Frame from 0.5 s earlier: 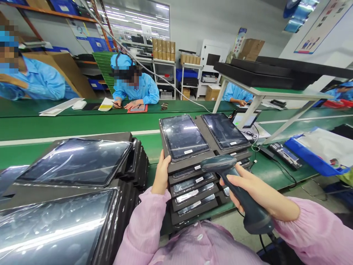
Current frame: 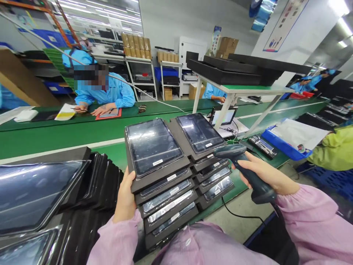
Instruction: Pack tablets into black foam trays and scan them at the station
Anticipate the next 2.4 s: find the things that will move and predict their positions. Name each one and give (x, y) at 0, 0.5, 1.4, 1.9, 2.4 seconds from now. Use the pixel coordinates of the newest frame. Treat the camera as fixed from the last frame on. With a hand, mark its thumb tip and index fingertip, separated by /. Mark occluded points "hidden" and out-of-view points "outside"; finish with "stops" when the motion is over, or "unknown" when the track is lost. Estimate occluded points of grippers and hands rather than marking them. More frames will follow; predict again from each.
black handheld barcode scanner: (248, 171) (252, 178) (211, 219) (212, 237) (219, 231)
right hand: (235, 161)/(234, 159) (240, 171)/(237, 165) (197, 215)/(199, 202) (196, 234)/(198, 218) (210, 226)/(210, 210)

